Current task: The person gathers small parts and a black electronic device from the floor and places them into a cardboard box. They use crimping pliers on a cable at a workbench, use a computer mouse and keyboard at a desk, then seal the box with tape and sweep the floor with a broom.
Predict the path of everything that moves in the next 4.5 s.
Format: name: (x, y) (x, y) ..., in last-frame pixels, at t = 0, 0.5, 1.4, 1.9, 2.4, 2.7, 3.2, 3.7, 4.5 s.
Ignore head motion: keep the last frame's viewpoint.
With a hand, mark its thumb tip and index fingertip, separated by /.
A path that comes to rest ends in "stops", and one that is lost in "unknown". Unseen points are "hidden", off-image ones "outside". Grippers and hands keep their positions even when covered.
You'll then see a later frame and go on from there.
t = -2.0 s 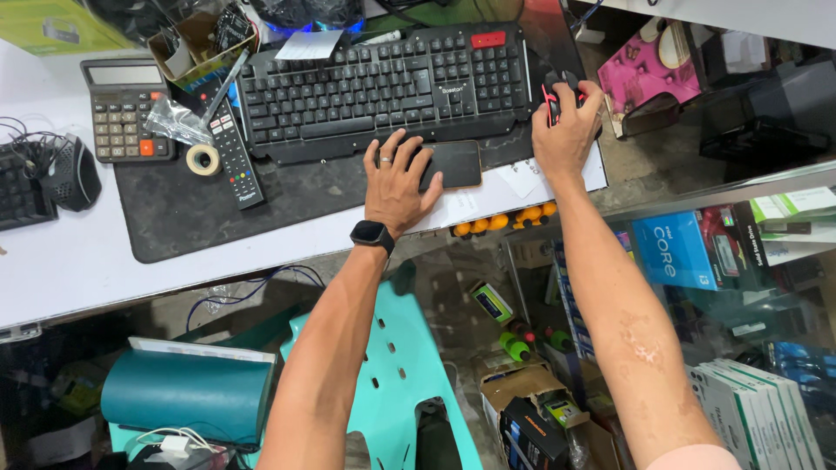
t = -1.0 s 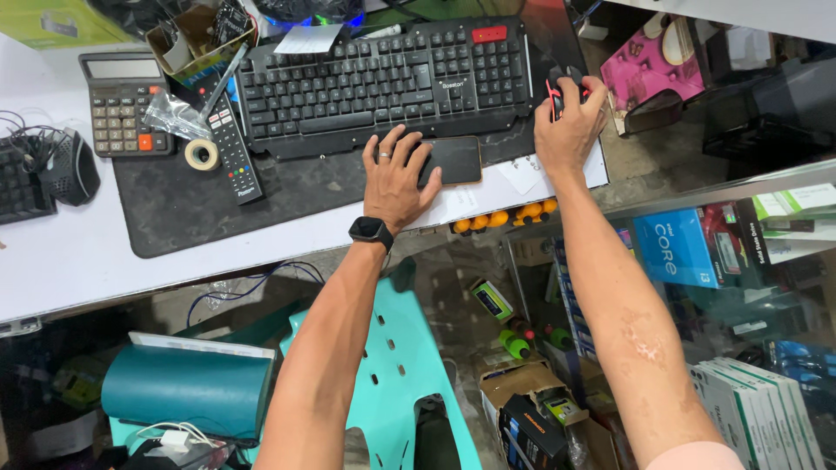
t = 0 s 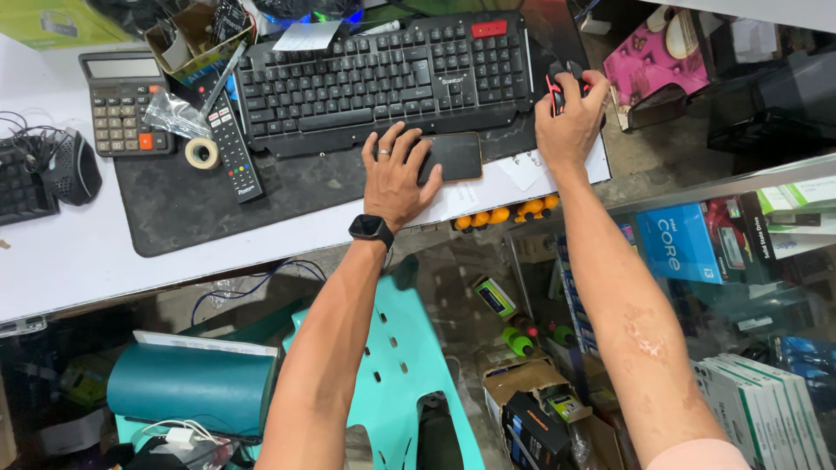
left hand: (438, 169)/(428, 144) (439, 169)/(428, 143) (438, 170)/(427, 144) (438, 170)/(427, 144) (438, 170)/(424, 141) (439, 168)/(424, 140) (414, 179)/(374, 147) (394, 327)/(383, 292) outside
right hand: (549, 99)/(560, 78) (550, 98)/(560, 76) (551, 99)/(560, 78) (547, 97)/(562, 75) (546, 90)/(580, 66) (568, 90)/(603, 65) (477, 254)/(482, 239) (407, 369)/(413, 348) outside

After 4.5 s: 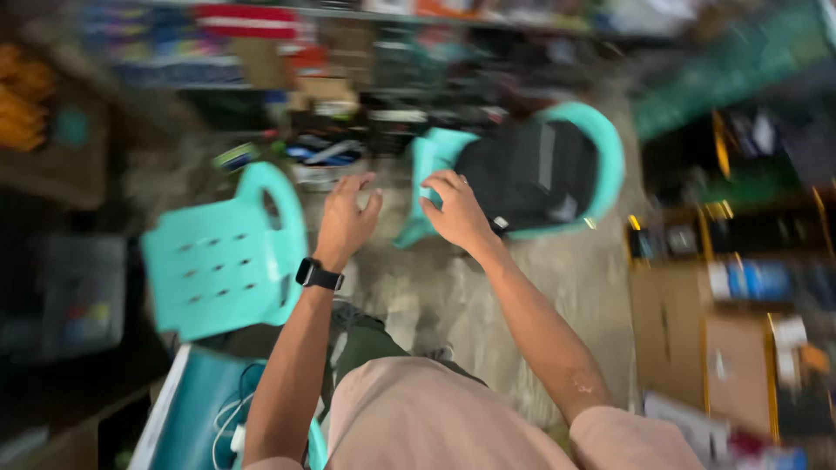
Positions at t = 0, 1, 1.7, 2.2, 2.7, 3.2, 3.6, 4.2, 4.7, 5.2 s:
left hand: (376, 194)/(370, 178) (702, 294)/(712, 274) (824, 266)/outside outside outside outside outside outside outside outside
right hand: (423, 202)/(425, 185) (718, 319)/(740, 311) (825, 313)/outside outside outside outside outside outside outside outside

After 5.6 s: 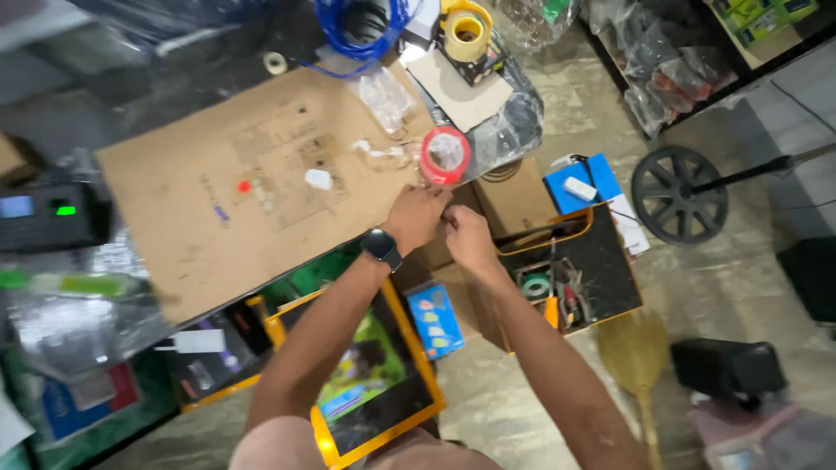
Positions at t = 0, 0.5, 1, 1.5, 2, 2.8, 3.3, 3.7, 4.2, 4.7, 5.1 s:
small white box: (421, 18) (421, 18) (421, 18) (421, 18) (421, 18) (421, 18) (421, 18) (417, 23) (415, 64) (403, 87) (405, 84)
clear plastic wrappers: (385, 99) (385, 99) (385, 99) (385, 99) (376, 103) (378, 107) (390, 117) (387, 114) (382, 119) (388, 136) (380, 132)
left hand: (437, 212)/(449, 188) (414, 172)/(413, 154) (407, 152)/(409, 160) (407, 152)/(407, 155) (400, 142)/(385, 113) (378, 129)/(359, 118) (382, 142)/(376, 124) (385, 137)/(373, 127) (388, 134)/(373, 131) (399, 134)/(392, 122) (402, 126)/(391, 113)
right hand: (448, 221)/(444, 214) (440, 172)/(443, 156) (463, 138)/(466, 133) (421, 178)/(422, 161) (425, 173)/(428, 164) (427, 113)/(425, 97) (414, 70)/(420, 42) (407, 45)/(434, 4) (411, 60)/(437, 72) (402, 100)/(411, 114) (409, 99)/(415, 99)

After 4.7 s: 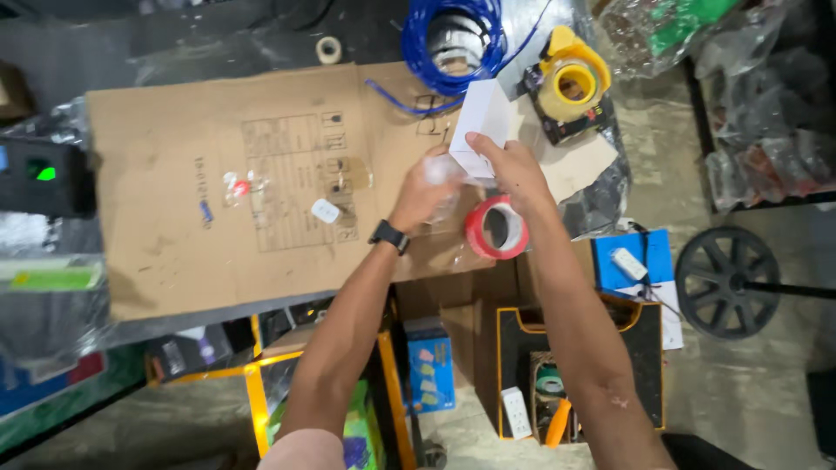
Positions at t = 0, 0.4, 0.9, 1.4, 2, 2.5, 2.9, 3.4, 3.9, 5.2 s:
small white box: (479, 128) (484, 132) (487, 146) (486, 153) (481, 147) (496, 209) (383, 311) (331, 373) (316, 456) (316, 456)
clear plastic wrappers: (441, 171) (434, 173) (435, 198) (424, 208) (412, 198) (422, 252) (335, 319) (233, 415) (348, 371) (421, 207)
left hand: (455, 170)/(451, 152) (463, 174)/(454, 151) (443, 204)/(450, 169) (456, 209)/(453, 177) (449, 194)/(446, 173) (469, 257)/(454, 228) (374, 326)/(346, 305) (204, 437)/(195, 430) (340, 370)/(342, 367) (430, 194)/(424, 194)
right hand: (471, 136)/(475, 149) (482, 146)/(487, 142) (515, 131)/(490, 155) (510, 137)/(487, 160) (493, 142)/(480, 149) (504, 204)/(486, 189) (389, 313)/(376, 314) (346, 384)/(359, 349) (376, 420)/(368, 388) (526, 120)/(560, 79)

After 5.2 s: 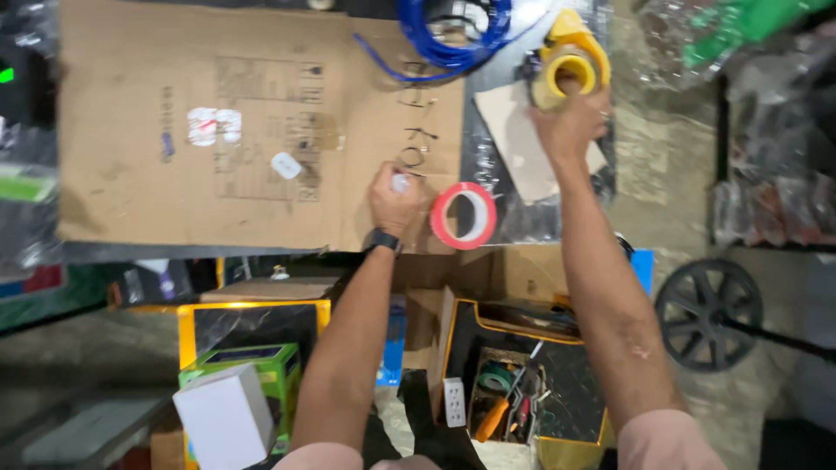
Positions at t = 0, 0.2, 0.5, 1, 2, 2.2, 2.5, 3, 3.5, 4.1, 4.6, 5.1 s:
clear plastic wrappers: (398, 183) (398, 183) (393, 180) (397, 174) (391, 175) (391, 176) (394, 176) (396, 176) (391, 167) (394, 154) (500, 307) outside
yellow tape dispenser: (570, 69) (526, 87) (422, 139) (425, 146) (421, 149) (423, 148) (422, 150) (423, 149) (424, 143) (404, 112) (554, 298) outside
black printed product box: (538, 72) (538, 72) (538, 72) (563, 73) (477, 117) (477, 117) (477, 117) (477, 117) (512, 105) (565, 203) (650, 389) outside
pale cardboard scrap: (533, 141) (533, 141) (533, 141) (533, 141) (549, 132) (544, 136) (546, 132) (522, 134) (534, 144) stops
left hand: (409, 171)/(403, 170) (411, 170)/(406, 171) (411, 167)/(388, 144) (423, 160)/(400, 157) (408, 163)/(392, 158) (408, 162)/(392, 157) (410, 162)/(392, 155) (412, 162)/(396, 157) (411, 153)/(389, 141) (410, 150)/(400, 125) (527, 316)/(523, 283) outside
right hand: (527, 111)/(569, 73) (488, 127)/(521, 106) (440, 166)/(449, 132) (531, 117)/(589, 89) (532, 112)/(573, 97) (521, 123)/(567, 105) (526, 108)/(527, 107) (526, 96)/(528, 90) (511, 128)/(527, 132) (569, 225)/(557, 224) (626, 400)/(631, 382) outside

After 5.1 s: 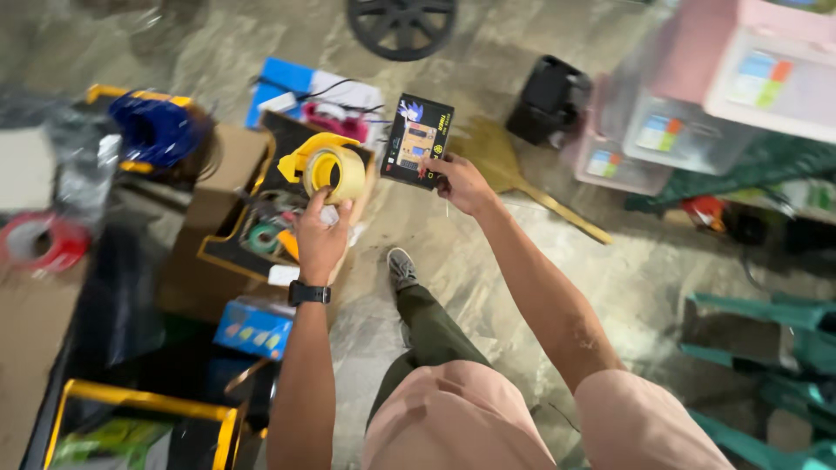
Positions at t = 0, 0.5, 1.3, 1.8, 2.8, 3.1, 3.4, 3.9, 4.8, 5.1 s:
clear plastic wrappers: (328, 215) (461, 156) (524, 104) (517, 95) (538, 118) (550, 120) (537, 102) (535, 114) (551, 99) (532, 103)
yellow tape dispenser: (329, 170) (474, 115) (536, 78) (527, 74) (559, 106) (573, 129) (576, 132) (562, 138) (575, 144) (567, 156)
black printed product box: (418, 141) (572, 134) (600, 113) (564, 113) (567, 102) stops
left hand: (350, 202)/(331, 187) (480, 149)/(470, 134) (538, 100)/(528, 92) (529, 91)/(524, 83) (536, 119)/(553, 111) (551, 124)/(569, 114) (541, 104)/(545, 84) (537, 123)/(540, 121) (561, 82)/(556, 78) (537, 110)/(551, 103)
right hand: (426, 161)/(425, 162) (566, 153)/(563, 155) (584, 111)/(598, 120) (551, 125)/(568, 121) (579, 101)/(572, 100) (581, 128)/(575, 127) (585, 132)/(586, 131) (568, 136)/(574, 135) (579, 145)/(587, 140) (570, 158)/(576, 156)

